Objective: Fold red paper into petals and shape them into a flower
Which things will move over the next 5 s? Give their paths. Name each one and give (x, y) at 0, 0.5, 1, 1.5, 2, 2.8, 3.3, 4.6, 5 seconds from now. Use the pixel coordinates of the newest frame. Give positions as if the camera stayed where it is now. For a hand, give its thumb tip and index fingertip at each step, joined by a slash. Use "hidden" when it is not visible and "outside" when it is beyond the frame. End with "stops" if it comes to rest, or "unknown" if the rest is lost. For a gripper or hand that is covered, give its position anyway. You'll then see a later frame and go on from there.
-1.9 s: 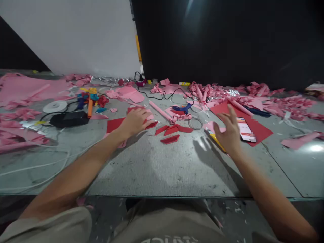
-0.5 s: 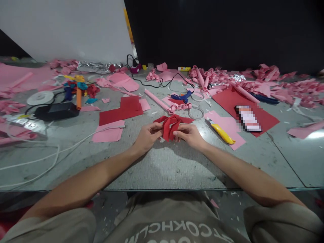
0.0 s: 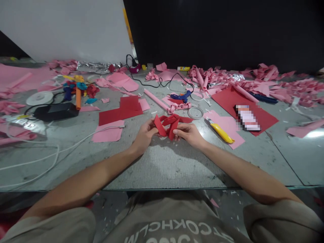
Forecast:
folded red paper petal: (173, 130) (172, 131) (170, 134) (171, 137) (171, 136) (173, 131) (171, 133) (171, 132) (168, 149)
folded red paper petal: (160, 126) (163, 129) hidden hidden hidden hidden hidden hidden (169, 131)
left hand: (162, 129)/(162, 126) (166, 128)/(168, 127) (167, 133)/(167, 130) (169, 135)/(168, 132) (167, 131)/(165, 124) (169, 134)/(168, 131) (171, 137)/(169, 139) (166, 131)/(164, 140) (161, 129)/(160, 133)
right hand: (172, 131)/(172, 134) (172, 130)/(171, 132) (169, 135)/(169, 137) (169, 138)/(174, 144) (172, 135)/(169, 134) (178, 130)/(173, 127) (175, 132)/(172, 130) (175, 131)/(178, 138) (173, 151)/(179, 152)

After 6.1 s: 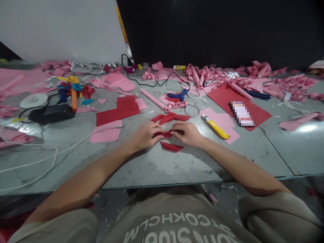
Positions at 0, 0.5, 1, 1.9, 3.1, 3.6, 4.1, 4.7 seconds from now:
folded red paper petal: (181, 117) (177, 120) (178, 120) (169, 123) (170, 132) (169, 137) (167, 130) (169, 130)
left hand: (164, 136)/(165, 135) (159, 130)/(163, 128) (158, 129)/(162, 123) (161, 127)/(160, 128) (169, 140)/(169, 143) (169, 140)/(170, 133) (164, 134)/(158, 131) (165, 134)/(169, 127)
right hand: (172, 132)/(169, 133) (180, 122)/(177, 121) (180, 120)/(177, 117) (174, 124)/(175, 121) (170, 132)/(171, 130) (169, 137)/(169, 134) (173, 129)/(172, 132) (177, 128)/(171, 127)

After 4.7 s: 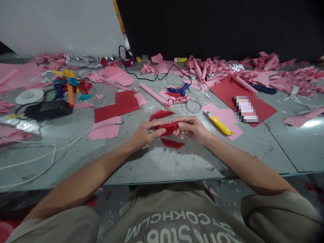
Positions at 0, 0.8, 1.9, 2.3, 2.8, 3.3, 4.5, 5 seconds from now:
folded red paper petal: (170, 126) (169, 130) (169, 130) (166, 131) (163, 107) (163, 110) stops
left hand: (165, 130)/(169, 124) (170, 138)/(174, 124) (163, 126)/(156, 136) (163, 126)/(160, 135) (161, 104)/(158, 111) (159, 107)/(159, 112) unknown
right hand: (178, 124)/(171, 123) (177, 124)/(174, 126) (173, 127)/(173, 130) (170, 125)/(173, 132) (166, 102)/(169, 112) (167, 105)/(170, 115) (166, 107)/(170, 113) (167, 105)/(169, 112)

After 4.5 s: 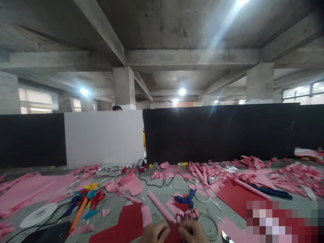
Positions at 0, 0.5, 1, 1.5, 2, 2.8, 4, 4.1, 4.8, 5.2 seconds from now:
folded red paper petal: (174, 234) (174, 239) (176, 240) (181, 235) (177, 237) (175, 240) outside outside (177, 238) (177, 242)
folded red paper petal: hidden hidden (181, 224) (180, 233) hidden hidden hidden hidden hidden hidden
right hand: (177, 228)/(183, 240) (178, 229)/(181, 239) (186, 224)/(186, 231) (188, 230)/(185, 232) (187, 234)/(183, 237) (186, 239)/(179, 240) outside outside (184, 236)/(183, 238) (184, 242)/(185, 242)

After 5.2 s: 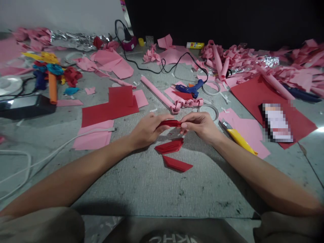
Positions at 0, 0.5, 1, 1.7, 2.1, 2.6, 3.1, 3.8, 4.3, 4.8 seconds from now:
left hand: (169, 128)/(173, 119) (167, 125)/(170, 121) (165, 123)/(173, 117) (166, 124)/(173, 118) (166, 124)/(173, 122) (171, 126)/(173, 122) (171, 127)/(171, 127) (170, 122)/(172, 123) (169, 122)/(166, 117) (167, 120)/(167, 118)
right hand: (180, 125)/(180, 125) (179, 126)/(177, 124) (178, 125)/(176, 124) (177, 127)/(176, 122) (177, 126)/(175, 124) (179, 124)/(177, 121) (176, 125)/(173, 124) (177, 123)/(177, 129) (181, 118)/(178, 123) (177, 123)/(175, 128)

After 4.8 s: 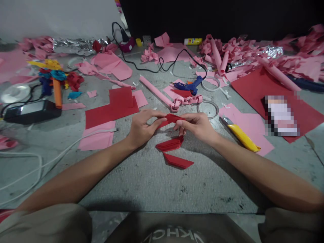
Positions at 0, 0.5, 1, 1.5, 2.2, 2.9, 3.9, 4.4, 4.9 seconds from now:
folded red paper petal: (172, 119) (174, 121) (175, 123) (174, 118) (176, 125) (174, 123) (175, 124) (174, 119) (173, 120)
left hand: (166, 119)/(166, 117) (168, 121)/(168, 122) (170, 125)/(171, 124) (165, 120)/(170, 116) (171, 130)/(172, 126) (169, 126)/(174, 123) (171, 128)/(172, 129) (167, 121)/(165, 127) (167, 119)/(162, 128)
right hand: (176, 121)/(174, 126) (175, 123)/(172, 125) (174, 126)/(170, 126) (180, 117)/(177, 124) (180, 123)/(176, 126) (179, 123)/(174, 122) (177, 126)/(173, 122) (181, 118)/(179, 120) (179, 118)/(176, 125)

